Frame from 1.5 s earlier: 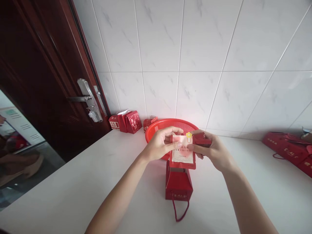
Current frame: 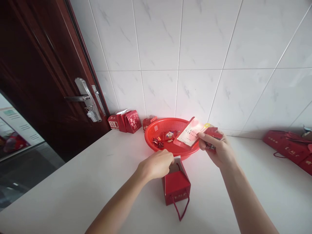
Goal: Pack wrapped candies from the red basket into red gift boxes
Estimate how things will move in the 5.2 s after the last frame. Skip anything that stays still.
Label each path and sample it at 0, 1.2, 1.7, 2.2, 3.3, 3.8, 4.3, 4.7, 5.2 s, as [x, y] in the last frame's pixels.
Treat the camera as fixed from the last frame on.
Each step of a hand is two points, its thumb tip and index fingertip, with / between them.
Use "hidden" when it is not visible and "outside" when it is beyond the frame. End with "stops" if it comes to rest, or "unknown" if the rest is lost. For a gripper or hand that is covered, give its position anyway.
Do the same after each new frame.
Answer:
red gift box with cord handles: [176, 183] hidden [190, 182] [183, 175] [184, 182] [181, 185] [178, 192] [172, 195] [171, 194]
cream and red sachet with yellow corner: [191, 133] [178, 171] [186, 171] [191, 195] [183, 165] [183, 165] [176, 169] [170, 169] [168, 174]
dark red candy packets: [213, 137] [195, 152] [199, 157] [202, 176] [199, 159] hidden hidden hidden hidden
right hand: [198, 133]/[206, 140] [183, 162]/[187, 159] [192, 165]/[193, 167] [202, 187]/[191, 190] [191, 165]/[192, 168] [193, 183]/[179, 183] [188, 217]/[174, 218] [181, 223]/[166, 217] [176, 220]/[163, 219]

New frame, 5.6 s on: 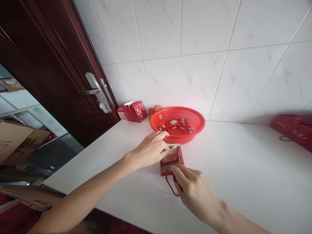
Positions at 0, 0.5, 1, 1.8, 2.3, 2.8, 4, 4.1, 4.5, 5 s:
red gift box with cord handles: [172, 164] [172, 167] [177, 165] [185, 163] [185, 163] [192, 167] [188, 158] [187, 156] [190, 156] [190, 157]
cream and red sachet with yellow corner: [171, 155] [173, 160] [177, 158] [182, 164] [185, 167] [189, 165] hidden hidden hidden hidden
dark red candy packets: hidden [191, 166] [194, 166] [199, 166] [201, 160] [209, 147] [196, 149] [195, 150] [203, 143] [196, 144]
left hand: [171, 148]/[163, 158] [170, 151]/[166, 159] [171, 157]/[175, 155] [180, 153]/[191, 157] [181, 165]/[182, 166] [189, 173]/[189, 173] [188, 161]/[197, 137] [190, 160]/[197, 136] [187, 164]/[200, 136] [189, 163]/[201, 140]
right hand: [183, 175]/[173, 183] [183, 159]/[179, 162] [187, 163]/[186, 174] [191, 163]/[202, 175] [191, 163]/[194, 165] [205, 138]/[203, 142] [191, 149]/[188, 148] [191, 150]/[188, 150] [194, 142]/[195, 144] [198, 146]/[199, 145]

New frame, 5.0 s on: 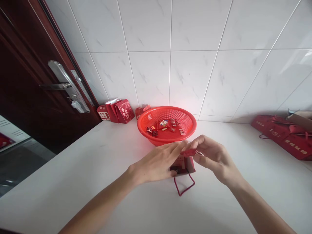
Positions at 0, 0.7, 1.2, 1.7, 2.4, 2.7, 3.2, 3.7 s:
red gift box with cord handles: [183, 165] [178, 163] [178, 161] [179, 160] [185, 168] [181, 167] [189, 175] [195, 182]
dark red candy packets: [191, 153] [178, 160] [178, 163] [180, 164] [183, 165] [180, 164] [188, 172] [197, 181]
left hand: [182, 172]/[194, 146] [178, 169]/[191, 137] [176, 165]/[188, 137] [166, 147]/[175, 150] [171, 155]/[187, 148] [170, 155]/[184, 149] [175, 161]/[189, 159] [182, 169]/[196, 162]
right hand: [193, 155]/[194, 154] [182, 155]/[175, 156] [185, 157]/[181, 159] [186, 159]/[184, 162] [190, 163]/[179, 167] [189, 163]/[184, 171] [197, 163]/[186, 173] [207, 196]/[193, 186]

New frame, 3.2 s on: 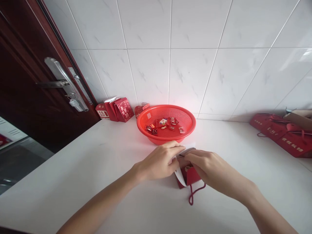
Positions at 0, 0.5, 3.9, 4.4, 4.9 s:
red gift box with cord handles: [188, 172] [194, 179] [185, 166] stops
dark red candy packets: [187, 169] [196, 178] hidden hidden hidden
left hand: [175, 159]/[188, 156] [182, 166]/[196, 160] [172, 151]/[181, 149] stops
right hand: [196, 161]/[185, 170] [205, 192]/[193, 183] unknown

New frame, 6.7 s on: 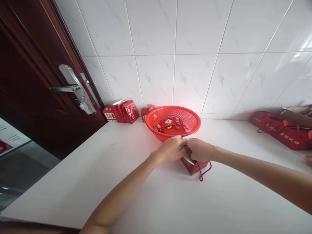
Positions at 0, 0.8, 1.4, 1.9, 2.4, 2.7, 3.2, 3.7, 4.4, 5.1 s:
red gift box with cord handles: [195, 163] [199, 161] [200, 160] [200, 161] [195, 163] [191, 165] [193, 165] [198, 178] [192, 163] [194, 165]
cream and red sachet with yellow corner: hidden [196, 150] [198, 147] [196, 146] [191, 149] [192, 148] [191, 150] [194, 150] [193, 152] [194, 157]
left hand: [181, 149]/[187, 150] [183, 149]/[193, 141] [185, 149]/[190, 151] [183, 151]/[189, 153] unknown
right hand: [192, 157]/[191, 157] [202, 142]/[198, 142] [203, 139]/[202, 143] [199, 138]/[207, 140] [197, 143]/[203, 143] [197, 143]/[201, 147] [194, 147]/[202, 151] [194, 144]/[205, 147] [197, 147]/[206, 152] [197, 155]/[201, 164]

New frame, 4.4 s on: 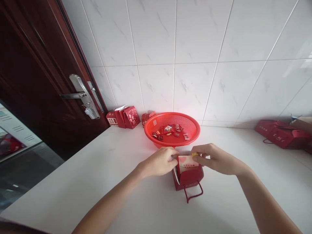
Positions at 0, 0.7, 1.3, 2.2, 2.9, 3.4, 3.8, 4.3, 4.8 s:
red gift box with cord handles: [188, 175] [190, 177] [192, 176] [192, 178] [193, 179] [194, 180] [194, 181] [196, 179] [193, 178]
cream and red sachet with yellow corner: [188, 163] [190, 169] [197, 161] [200, 152] [190, 152] [194, 157] [198, 157] [200, 156] [200, 159]
left hand: [180, 161]/[185, 162] [176, 167]/[188, 167] [186, 169]/[192, 162] [192, 167]/[192, 160] [196, 178]/[197, 157] [198, 176]/[196, 166] [200, 177]/[196, 160] [192, 183]/[192, 169] [185, 177]/[195, 177]
right hand: [193, 158]/[202, 164] [193, 167]/[197, 177] [201, 153]/[201, 162] [207, 146]/[207, 154] [199, 144]/[198, 153] [200, 148]/[207, 157] [201, 147]/[211, 156] [203, 147]/[212, 155] [201, 148]/[213, 157]

